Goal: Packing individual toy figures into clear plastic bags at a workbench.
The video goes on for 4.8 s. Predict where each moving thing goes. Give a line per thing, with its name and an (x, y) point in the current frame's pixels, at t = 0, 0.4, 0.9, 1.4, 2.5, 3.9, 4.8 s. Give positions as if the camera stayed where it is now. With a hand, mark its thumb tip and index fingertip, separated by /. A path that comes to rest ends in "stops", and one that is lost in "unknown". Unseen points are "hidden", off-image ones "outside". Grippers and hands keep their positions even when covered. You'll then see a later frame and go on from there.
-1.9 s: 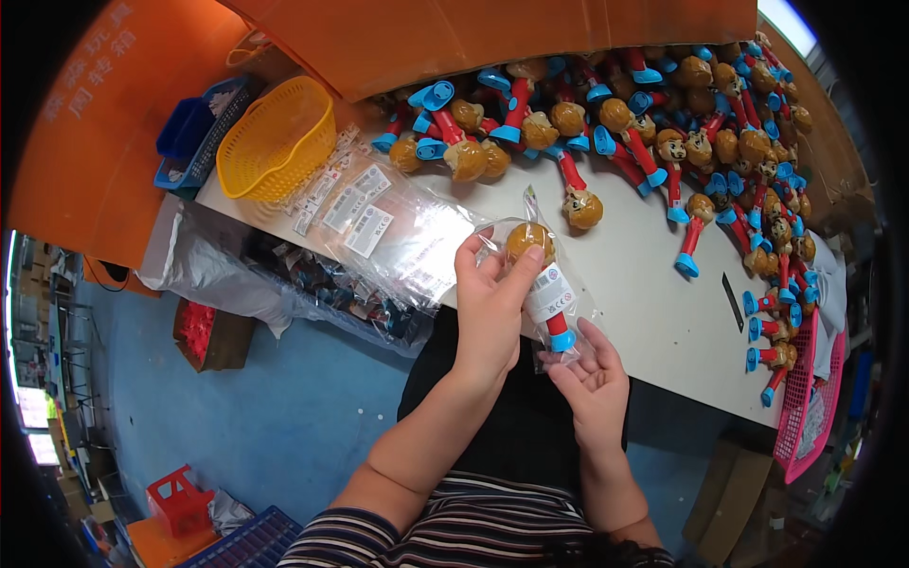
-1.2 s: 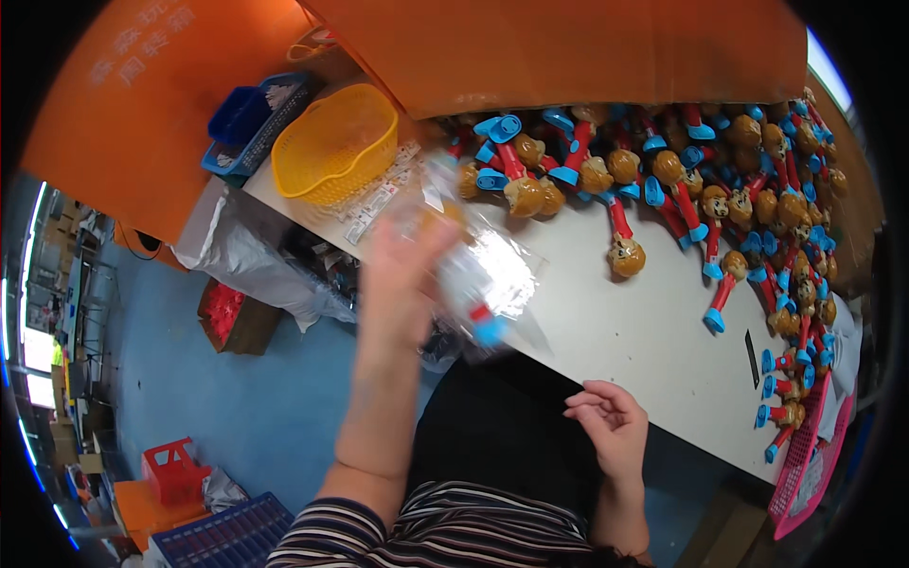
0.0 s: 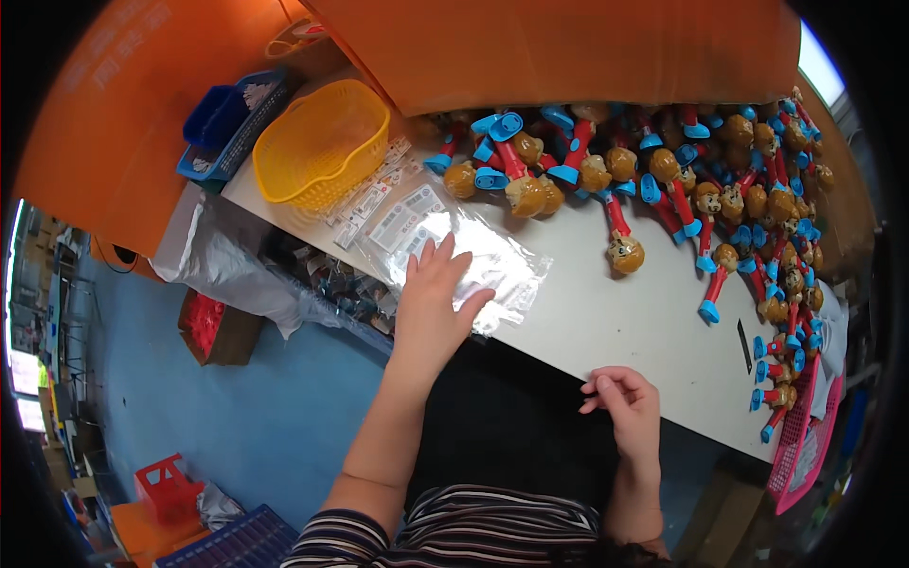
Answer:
red and blue toy figure: (621, 234) (621, 234) (621, 234) (621, 234) (647, 230) (568, 311) (516, 314)
clear plastic bag with label: (447, 253) (443, 263) (446, 251) (434, 256) (439, 256) (469, 268) (466, 282)
left hand: (470, 284)/(462, 257) (508, 281)/(503, 268) (475, 259)/(474, 251) (498, 315)/(485, 287) (486, 309)/(481, 306) (545, 304)/(545, 290) (536, 330)/(528, 320)
right hand: (603, 382)/(594, 376) (575, 328)/(567, 309) (536, 319)/(528, 312) (501, 290)/(497, 301) (640, 256)/(643, 233) (578, 318)/(588, 304) (552, 353)/(549, 324)

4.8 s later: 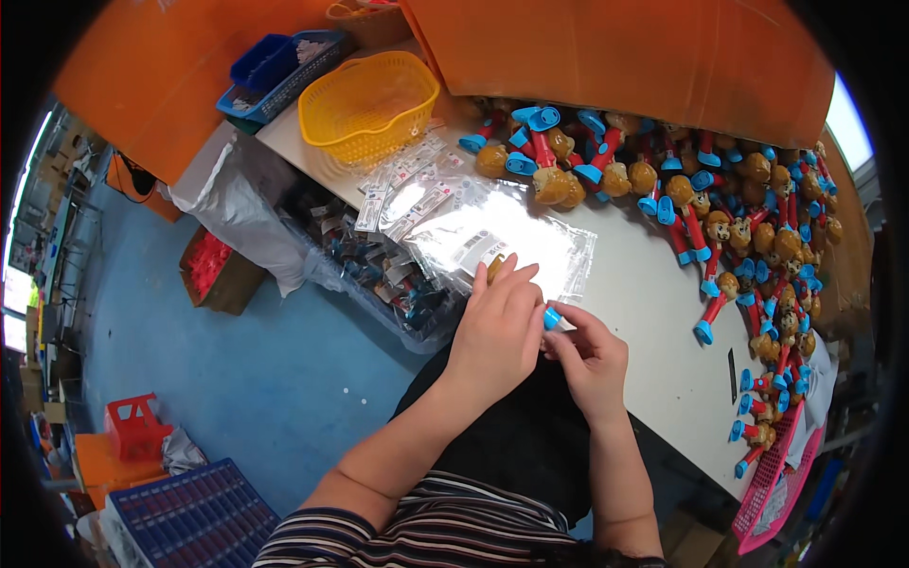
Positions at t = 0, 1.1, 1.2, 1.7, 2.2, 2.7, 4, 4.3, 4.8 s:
red and blue toy figure: (523, 291) (501, 277) (500, 275) (490, 275) (520, 284) (644, 315) (611, 293) (603, 290) (619, 296)
clear plastic bag with label: (480, 253) (487, 259) (487, 257) (480, 270) (510, 277) (634, 311) (598, 287) (592, 289) (610, 292)
stack of clear plastic bags: (476, 216) (476, 216) (476, 216) (476, 216) (455, 206) (459, 226) stops
left hand: (540, 310)/(534, 299) (537, 332)/(535, 313) (537, 334)/(536, 315) (397, 242)/(378, 234) (369, 203)/(365, 210) (531, 308)/(522, 272) (586, 364)/(586, 354) (572, 368)/(573, 358) (614, 251)/(566, 208)
right hand: (549, 339)/(552, 310) (538, 341)/(544, 298) (535, 337)/(541, 293) (542, 319)/(534, 298) (576, 318)/(570, 303) (668, 359)/(673, 343) (595, 370)/(599, 349) (595, 370)/(596, 347) (605, 364)/(622, 350)

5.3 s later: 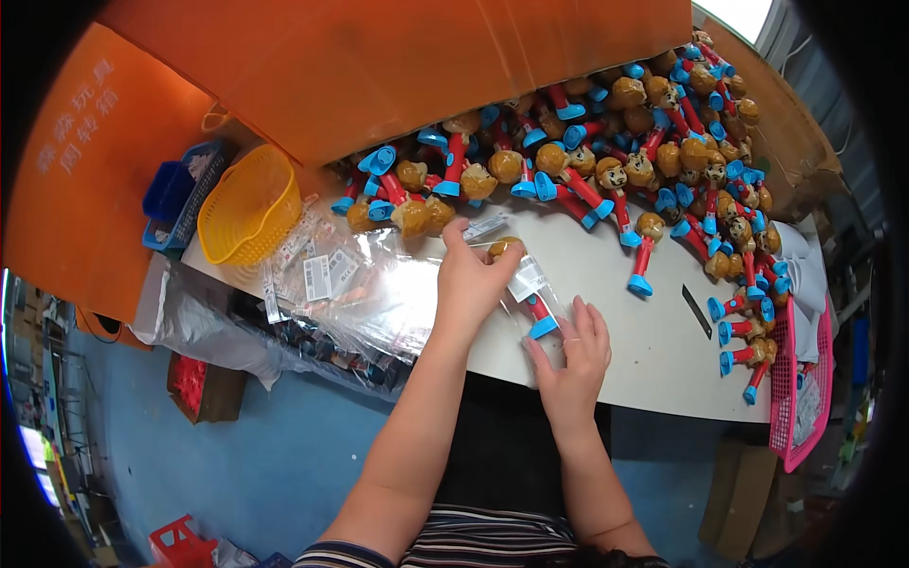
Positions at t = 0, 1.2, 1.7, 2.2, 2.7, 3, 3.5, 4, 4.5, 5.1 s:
red and blue toy figure: (524, 287) (522, 308) (525, 315) (524, 313) (524, 315) (520, 315) (519, 309) (526, 310) (513, 308) (507, 309)
clear plastic bag with label: (521, 281) (517, 306) (526, 316) (524, 311) (524, 312) (520, 313) (519, 310) (520, 314) (512, 312) (507, 313)
left hand: (517, 248)/(464, 225) (540, 320)/(463, 275) (539, 388)/(543, 352) (578, 399)/(579, 386) (576, 404)/(577, 389) (562, 403)/(562, 392) (553, 408)/(554, 400) (265, 353)/(271, 362) (257, 175)/(237, 164) (491, 417)/(511, 384)
right hand: (537, 341)/(560, 323) (547, 366)/(556, 341) (587, 387)/(589, 379) (591, 377)/(581, 386) (591, 381)/(574, 395) (578, 384)/(561, 399) (571, 379)/(560, 391) (577, 375)/(569, 393) (575, 375)/(566, 388) (580, 376)/(566, 366)

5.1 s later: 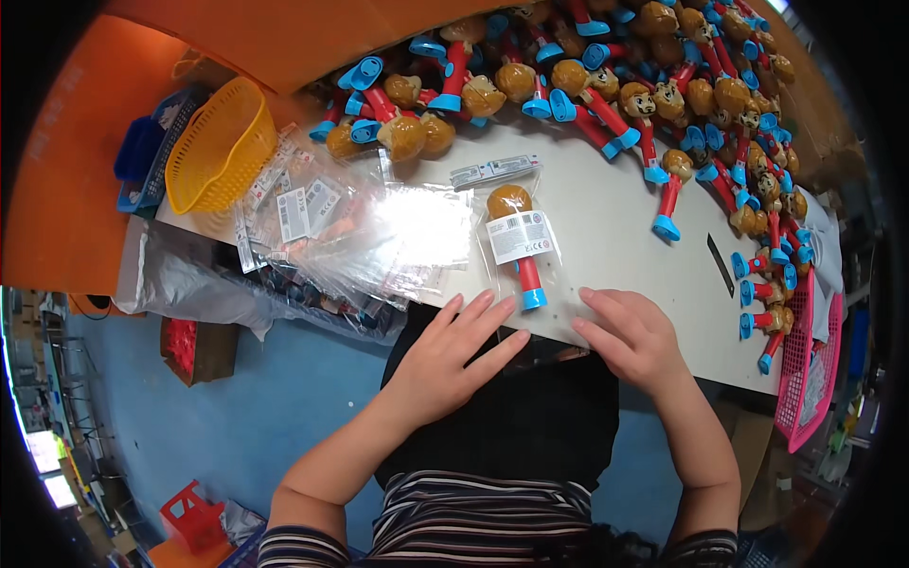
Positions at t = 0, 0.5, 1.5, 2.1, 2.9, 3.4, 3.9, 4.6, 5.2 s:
red and blue toy figure: (520, 246) (533, 251) (532, 260) (534, 261) (531, 269) (531, 272) (532, 281) stops
clear plastic bag with label: (520, 250) (527, 255) (527, 264) (529, 265) (526, 265) (526, 266) (531, 274) stops
left hand: (499, 370)/(523, 335) (508, 358)/(508, 336) (502, 359)/(517, 347) (508, 367)/(524, 358) (504, 353)/(511, 353) (505, 351)/(510, 348) (502, 350)/(500, 351) (514, 352)/(511, 349) (514, 351)/(506, 340)
right hand: (600, 328)/(586, 316) (582, 340)/(577, 331) (587, 351)/(586, 343) (585, 352)/(589, 342) (586, 336)/(583, 318) (580, 309)/(569, 318) (577, 334)/(575, 341) (568, 334)/(562, 328) (587, 341)/(588, 316)

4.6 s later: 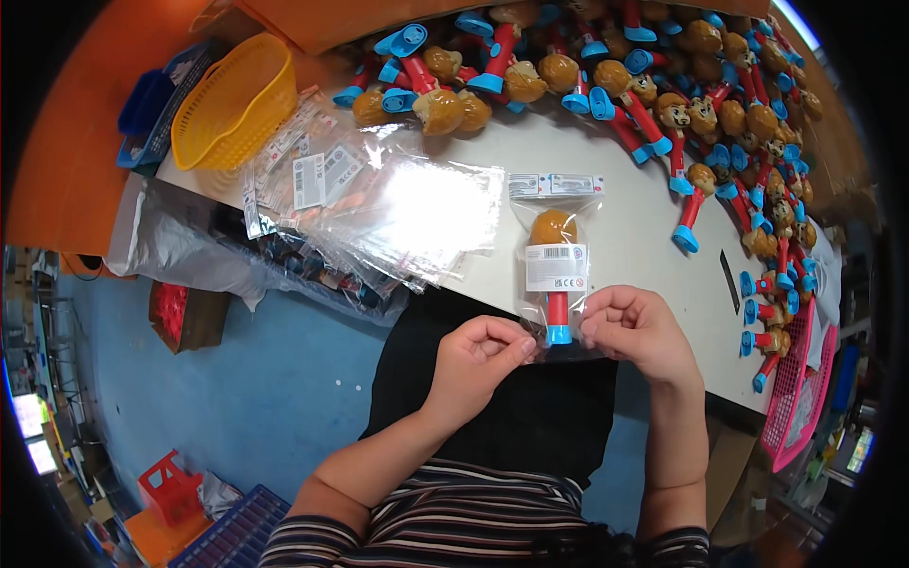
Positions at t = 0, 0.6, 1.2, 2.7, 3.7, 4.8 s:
clear plastic bag with label: hidden hidden hidden hidden (415, 256) (528, 241)
stack of clear plastic bags: (369, 197) (369, 197) (369, 197) (369, 197) (394, 185) (380, 188)
left hand: (528, 345)/(525, 342) (527, 344)/(519, 332) (519, 327)/(521, 301) (343, 205)/(314, 183) (333, 175)/(331, 151) (412, 261)/(406, 242)
right hand: (584, 332)/(578, 325) (602, 340)/(604, 315) (583, 334)/(612, 277) (594, 304)/(596, 300) (482, 287)/(479, 277) (625, 265)/(617, 259)

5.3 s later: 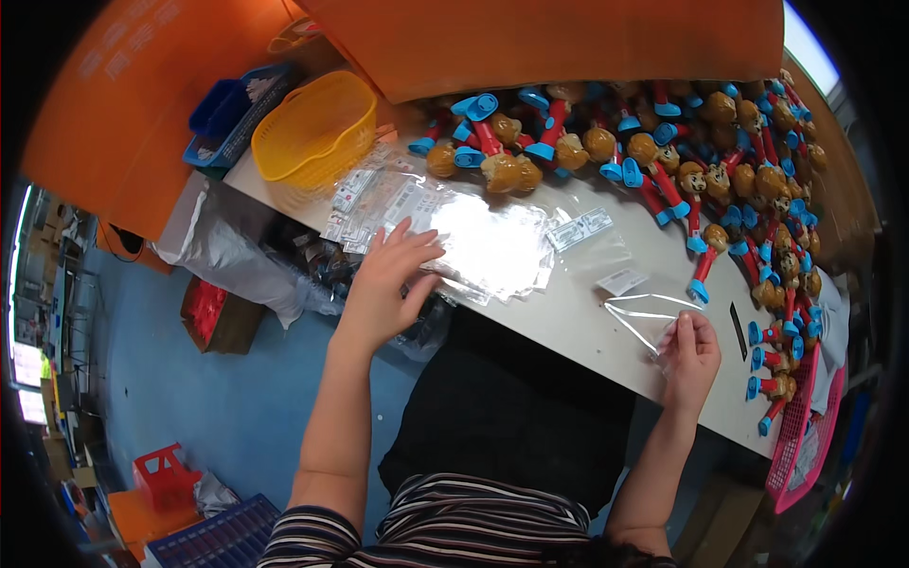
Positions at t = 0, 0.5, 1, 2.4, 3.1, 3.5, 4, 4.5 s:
red and blue toy figure: (707, 263) (707, 263) (707, 263) (675, 368) (677, 361) (655, 349) (660, 321) (664, 316)
clear plastic bag with label: (622, 281) (596, 287) (627, 288) (599, 269) (659, 282) (654, 283) (645, 285) (659, 280)
left hand: (431, 279)/(439, 260) (613, 394)/(622, 357) (615, 366)/(623, 348) (634, 332)/(633, 324) (655, 352)/(662, 341) (648, 360)/(655, 350) (651, 374)/(661, 361) (634, 348)/(639, 331)
right hand: (688, 316)/(681, 313) (629, 365)/(619, 371) (642, 359)/(636, 376) (693, 403)/(684, 387) (671, 406)/(680, 389) (636, 404)/(655, 377) (653, 388)/(670, 375) (637, 372)/(675, 345)

